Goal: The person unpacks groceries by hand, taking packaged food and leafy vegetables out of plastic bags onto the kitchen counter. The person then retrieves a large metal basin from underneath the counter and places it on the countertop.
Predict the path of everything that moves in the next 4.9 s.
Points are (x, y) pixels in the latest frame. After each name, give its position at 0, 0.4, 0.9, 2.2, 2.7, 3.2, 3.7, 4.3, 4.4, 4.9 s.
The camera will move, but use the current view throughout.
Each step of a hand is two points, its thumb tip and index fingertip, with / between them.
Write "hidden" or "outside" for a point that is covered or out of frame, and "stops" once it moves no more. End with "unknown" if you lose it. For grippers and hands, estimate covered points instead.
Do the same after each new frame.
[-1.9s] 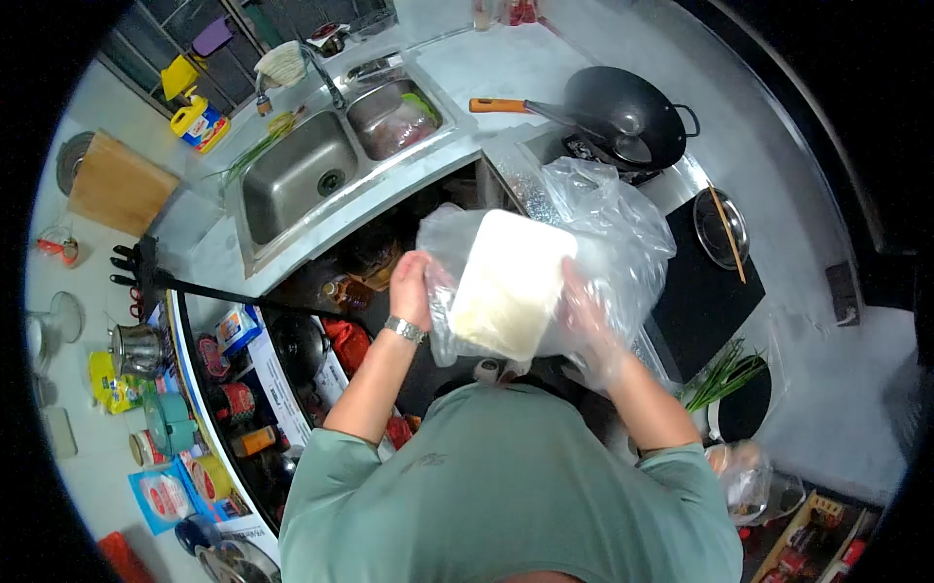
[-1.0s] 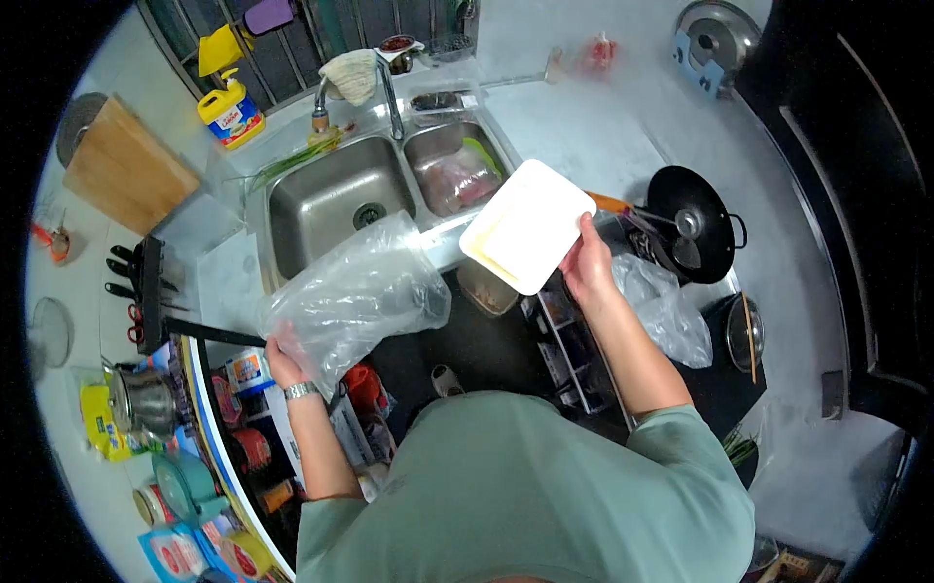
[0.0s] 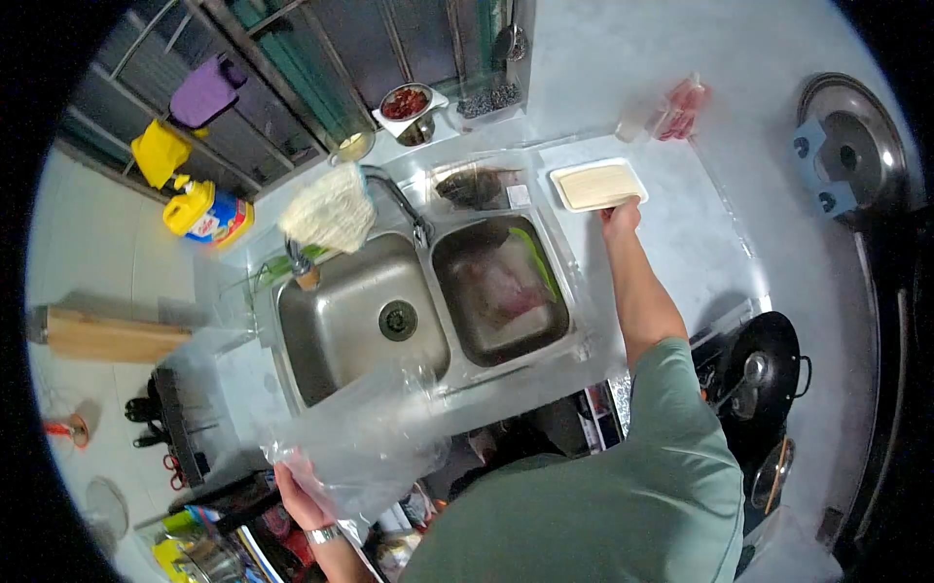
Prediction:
clear plastic bag: (365, 437) (365, 428) (399, 390) (693, 467) (641, 539) (589, 534) (569, 486) (560, 475) (552, 476) (543, 409)
clear plastic bag: (705, 482) (705, 482) (705, 482) (712, 480) (684, 555) (606, 541) (572, 490) (563, 479) (555, 480) (540, 411)
left hand: (278, 466)/(284, 449) (274, 449)/(285, 432) (280, 402)/(298, 382) (501, 519)/(507, 504) (599, 578)/(638, 561) (584, 534)/(598, 514) (569, 490)/(583, 486) (566, 483)/(565, 465) (557, 475)/(557, 460) (509, 465)/(500, 451)
right hand: (638, 193)/(615, 186) (620, 174)/(608, 178) (472, 233)/(472, 198) (690, 483)/(712, 469) (657, 554)/(661, 550) (598, 538)/(616, 524) (565, 516)/(583, 498) (580, 487)/(581, 468) (571, 499)/(569, 479) (556, 423)/(546, 409)

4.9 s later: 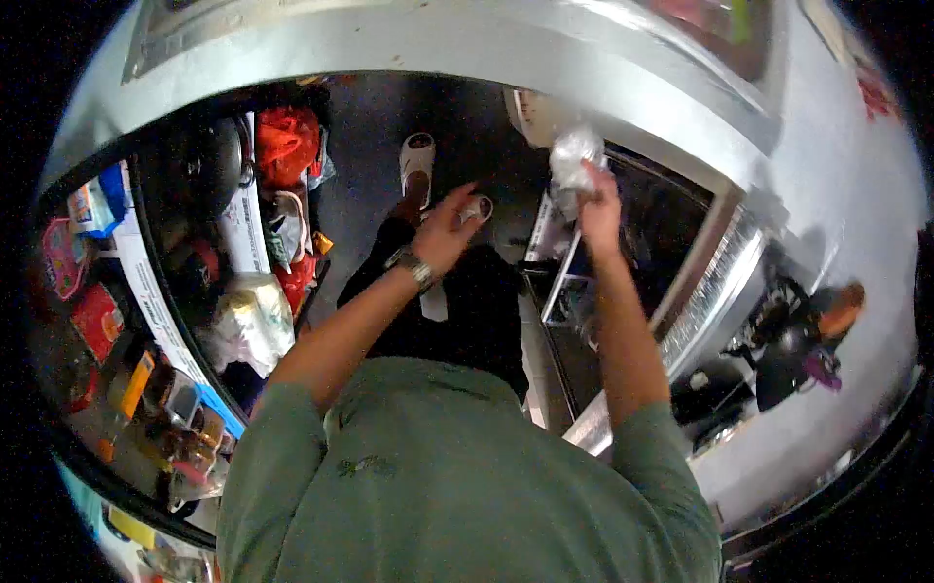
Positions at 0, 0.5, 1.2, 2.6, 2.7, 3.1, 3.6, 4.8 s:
clear bag of eggs: hidden hidden hidden (557, 543) (558, 541) (559, 526) (561, 535) (573, 582)
white paper receipt: hidden hidden hidden (553, 554) (553, 554) (560, 542) (554, 551) outside
left hand: (481, 220)/(472, 188) (353, 261)/(345, 245) (444, 311)/(448, 277) (530, 506)/(542, 498) (538, 501)/(548, 493) (552, 502)/(561, 494) (543, 521)/(551, 513) (549, 538)/(559, 532)
right hand: (581, 193)/(583, 163) (567, 118)/(568, 108) (487, 316)/(484, 303) (542, 551)/(545, 543) (540, 547)/(542, 541) (555, 543)/(563, 544) (562, 553)/(563, 548) outside

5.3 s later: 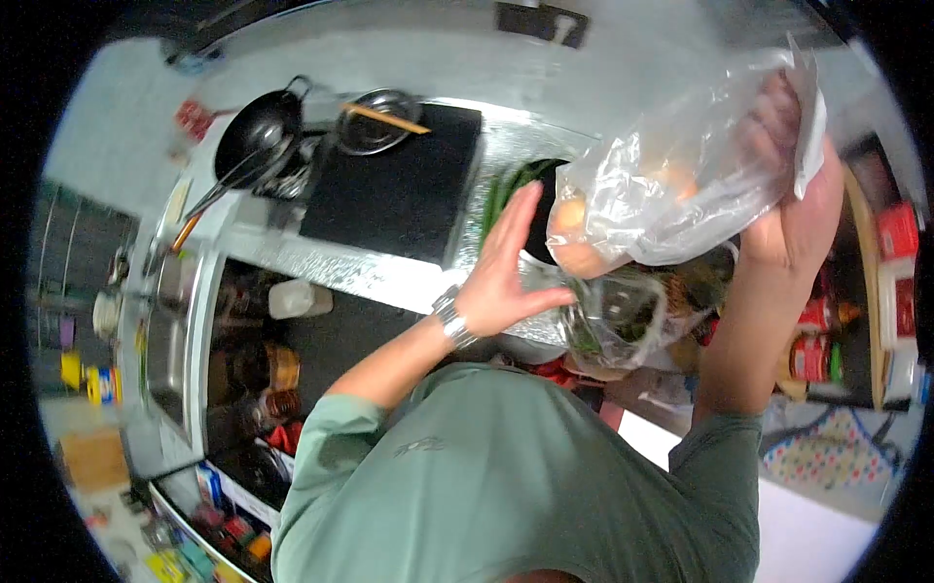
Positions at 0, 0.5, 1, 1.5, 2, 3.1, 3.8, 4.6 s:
clear bag of eggs: (649, 197) (430, 178) (476, 212) (503, 293) (512, 292) (515, 256) (514, 266) (514, 266)
white paper receipt: (807, 124) (459, 98) (486, 148) (491, 287) (515, 297) (529, 271) (524, 280) (299, 313)
left hand: (570, 301)/(534, 188) (397, 227)/(409, 212) (441, 240)/(456, 240) (511, 339)/(531, 309) (515, 294)/(556, 286) (520, 265)/(519, 252) (503, 335)/(486, 280) (293, 324)/(301, 323)
right hand: (807, 106)/(776, 63) (474, 57)/(469, 54) (511, 111)/(503, 112) (524, 235)/(520, 232) (539, 262)/(533, 262) (533, 267)/(536, 242) (550, 273)/(553, 266) (315, 295)/(321, 279)

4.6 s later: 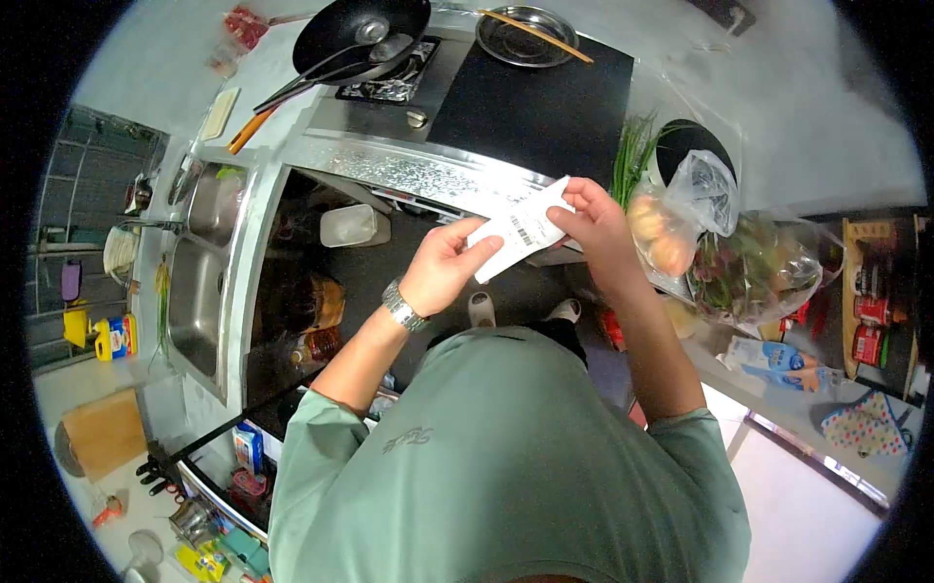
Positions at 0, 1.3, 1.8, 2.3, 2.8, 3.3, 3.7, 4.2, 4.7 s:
white paper receipt: (520, 229) (431, 229) (425, 187) (432, 197) (415, 187) (392, 191) stops
left hand: (498, 244)/(501, 244) (393, 202)/(397, 203) (368, 189)/(374, 185) (405, 193)/(427, 179) (386, 169)/(418, 152) (374, 166)/(409, 147) (369, 160)/(402, 141) (375, 162)/(406, 145) (372, 165)/(406, 149)
right hand: (556, 208)/(550, 189) (454, 219)/(451, 208) (464, 195)/(456, 195) (436, 200)/(440, 211) (437, 224)/(432, 237) (438, 220)/(434, 227) (694, 279)/(633, 233) (829, 219)/(804, 163) (831, 249)/(815, 198)

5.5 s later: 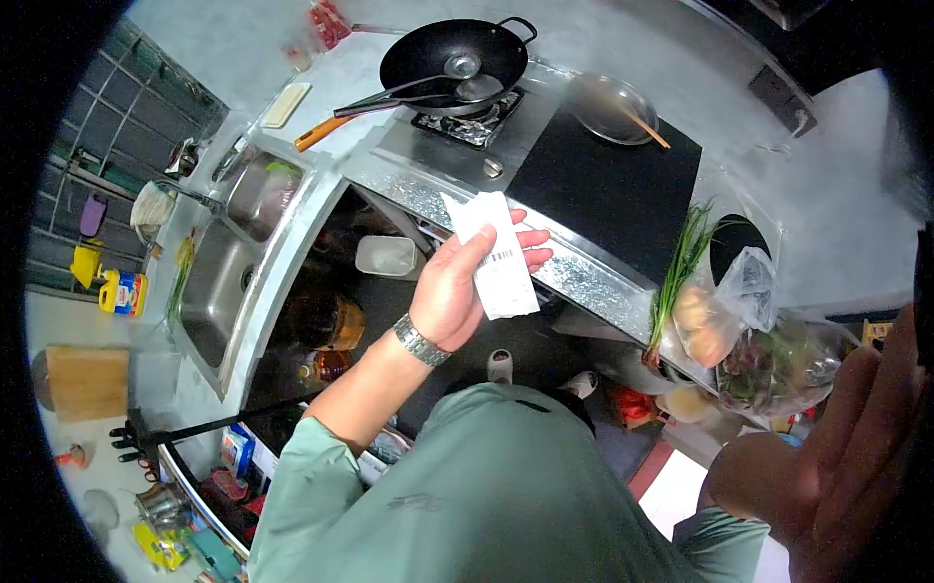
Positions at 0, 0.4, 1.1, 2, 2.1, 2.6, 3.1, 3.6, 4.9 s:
right hand: (862, 406)/(866, 367) (861, 413)/(865, 374) (856, 419)/(862, 379) (853, 421)/(862, 379) (852, 422)/(861, 379) (852, 418)/(862, 370) (806, 378)/(808, 340) (543, 321)/(546, 307) (526, 320)/(533, 330)

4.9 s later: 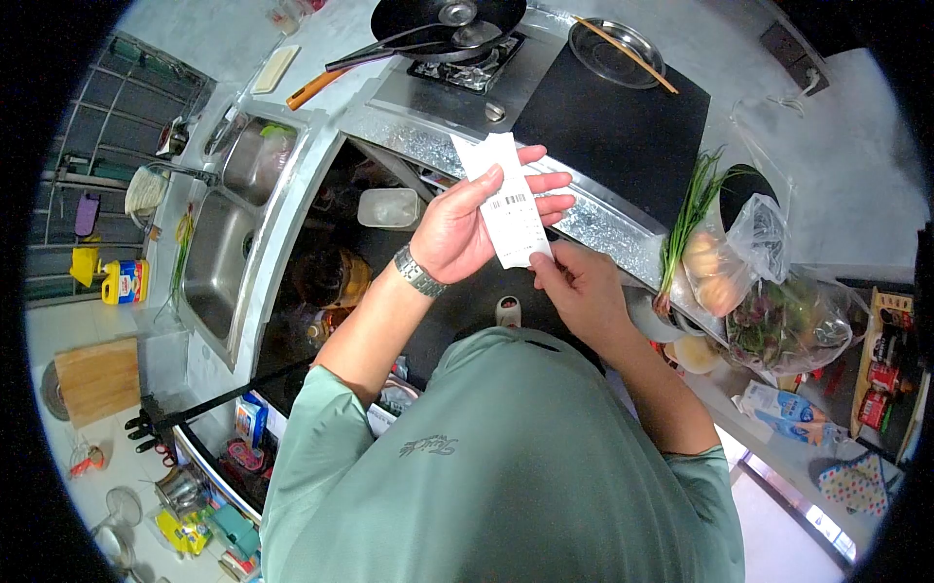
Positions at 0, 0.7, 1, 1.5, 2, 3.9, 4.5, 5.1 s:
right hand: (537, 259)/(544, 270) (536, 260)/(531, 275) stops

